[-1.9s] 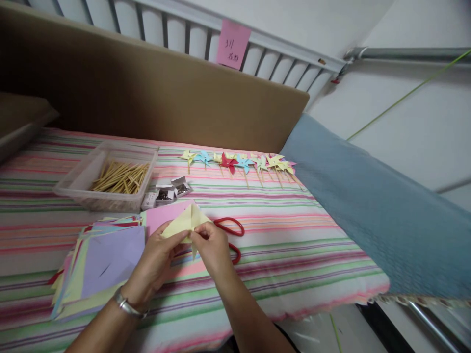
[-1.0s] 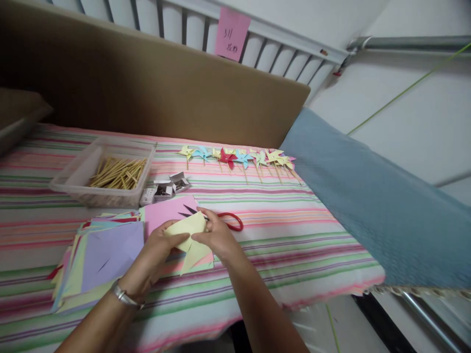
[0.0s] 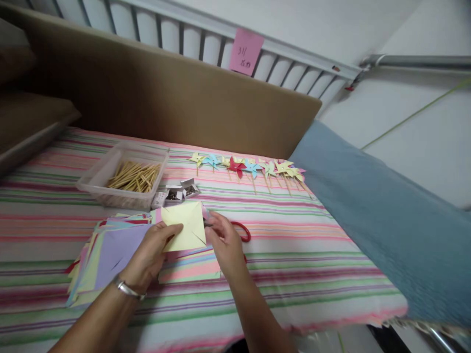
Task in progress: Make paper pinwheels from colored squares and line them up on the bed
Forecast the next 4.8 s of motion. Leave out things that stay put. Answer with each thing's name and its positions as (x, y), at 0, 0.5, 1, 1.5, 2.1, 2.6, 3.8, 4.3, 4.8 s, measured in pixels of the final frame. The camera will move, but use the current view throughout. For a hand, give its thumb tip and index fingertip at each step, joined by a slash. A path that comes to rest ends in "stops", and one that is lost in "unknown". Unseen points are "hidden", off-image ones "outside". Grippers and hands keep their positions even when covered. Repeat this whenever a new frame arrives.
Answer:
yellow paper pinwheel: (184, 227) (177, 224) (191, 233) (191, 235) (194, 234) (205, 253) (194, 234) (175, 224) (184, 231)
left hand: (188, 226)/(187, 226) (182, 224)/(184, 221) (196, 234)/(197, 228) (197, 237)/(198, 233) (196, 240)/(197, 235) (204, 258)/(208, 257) (196, 231)/(196, 232) (177, 222)/(176, 223) (189, 231)/(190, 228)
right hand: (207, 229)/(208, 213) (194, 241)/(188, 240) (195, 239)/(198, 241) (196, 239)/(199, 244) (205, 236)/(211, 214) (209, 255)/(199, 224) (201, 231)/(207, 214) (202, 243)/(188, 235) (196, 239)/(193, 240)

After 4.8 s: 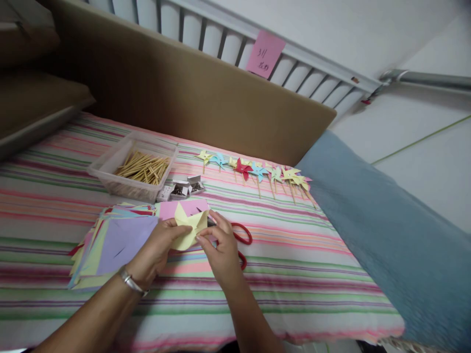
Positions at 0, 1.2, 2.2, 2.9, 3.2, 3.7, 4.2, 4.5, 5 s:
yellow paper pinwheel: (190, 227) (194, 232) (206, 234) (184, 222) (181, 220) (192, 230) (194, 231) stops
left hand: (195, 228)/(196, 225) (201, 235)/(201, 234) (209, 236)/(209, 231) (187, 223)/(186, 221) (185, 220)/(184, 220) (199, 233)/(199, 228) (202, 235)/(203, 229) stops
right hand: (200, 237)/(198, 236) (205, 236)/(208, 220) (210, 235)/(214, 214) (205, 238)/(201, 218) (200, 238)/(194, 233) (199, 236)/(197, 236) (202, 235)/(199, 236) (201, 235)/(201, 236) (202, 237)/(205, 231)

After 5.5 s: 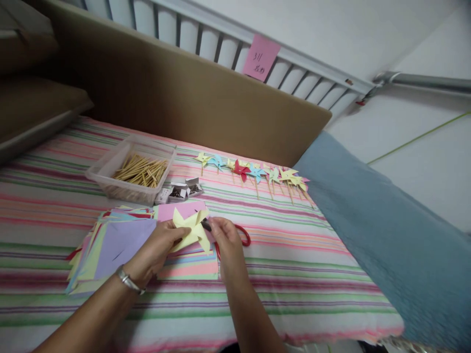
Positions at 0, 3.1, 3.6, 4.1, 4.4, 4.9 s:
yellow paper pinwheel: (191, 229) (96, 179) (119, 186) (142, 193) (152, 200) (160, 205)
left hand: (195, 230)/(191, 235) (104, 186)/(91, 179) (124, 190)/(122, 186) (147, 196)/(147, 190) (154, 202)/(152, 202) (166, 208)/(158, 212)
right hand: (209, 225)/(211, 220) (180, 189)/(177, 190) (193, 236)/(189, 240) (196, 237)/(190, 237) (192, 237)/(187, 239) (188, 238)/(182, 243)

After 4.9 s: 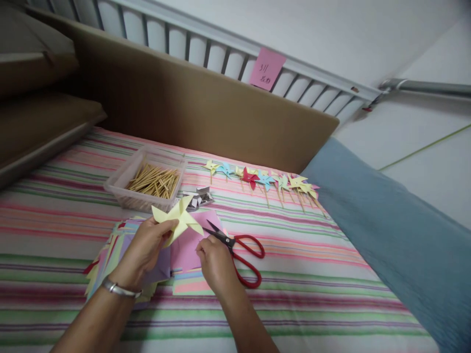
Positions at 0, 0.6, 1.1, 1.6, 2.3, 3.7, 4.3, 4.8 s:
yellow paper pinwheel: (178, 218) (199, 232) (199, 236) (199, 237) (198, 238) stops
left hand: (184, 221)/(176, 225) (204, 232)/(201, 225) (208, 235)/(206, 230) (206, 236)/(206, 229) (206, 240)/(206, 233) stops
right hand: (203, 251)/(197, 256) (211, 238)/(207, 239) (207, 241)/(204, 241) (207, 241)/(203, 242) (206, 242)/(206, 245) (208, 240)/(209, 242) stops

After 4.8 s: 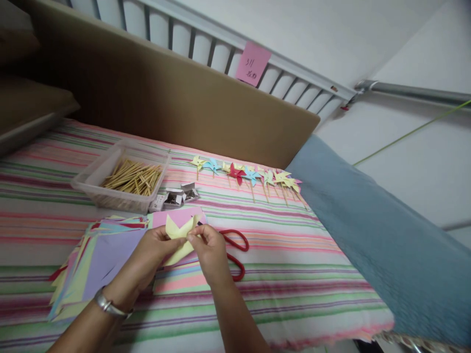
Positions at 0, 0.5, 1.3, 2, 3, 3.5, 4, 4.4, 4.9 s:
yellow paper pinwheel: (182, 237) (180, 233) (183, 238) (123, 236) (157, 237) (191, 256) (196, 261) (194, 250) (192, 248)
thin wooden stick: hidden hidden hidden hidden hidden (212, 220) (212, 237) (195, 237) (192, 235)
left hand: (190, 237)/(190, 231) (187, 233)/(188, 226) (190, 239)/(192, 232) (124, 236)/(133, 230) (158, 238)/(169, 230) (190, 253)/(190, 251) (193, 257)/(197, 255) (189, 244)/(194, 245) (183, 239)/(188, 241)
right hand: (190, 235)/(191, 237) (191, 235)/(192, 234) (185, 239)/(185, 236) (150, 177)/(144, 178) (189, 229)/(189, 234) (220, 219)/(222, 219) (214, 225)/(214, 224) (198, 236)/(197, 235) (194, 239)/(192, 237)

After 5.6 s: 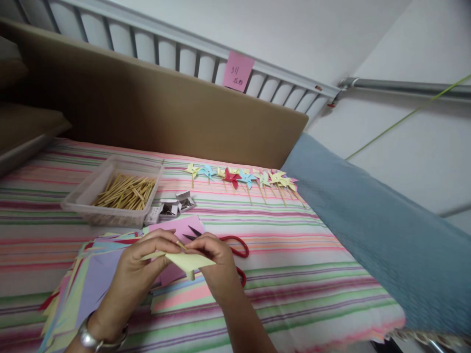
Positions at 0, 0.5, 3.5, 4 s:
yellow paper pinwheel: (184, 262) (183, 258) hidden (216, 168)
thin wooden stick: (183, 247) (182, 246) hidden (217, 185)
left hand: (176, 252)/(180, 254) (177, 251)/(178, 251) (125, 222)/(129, 210) (127, 221)/(130, 209)

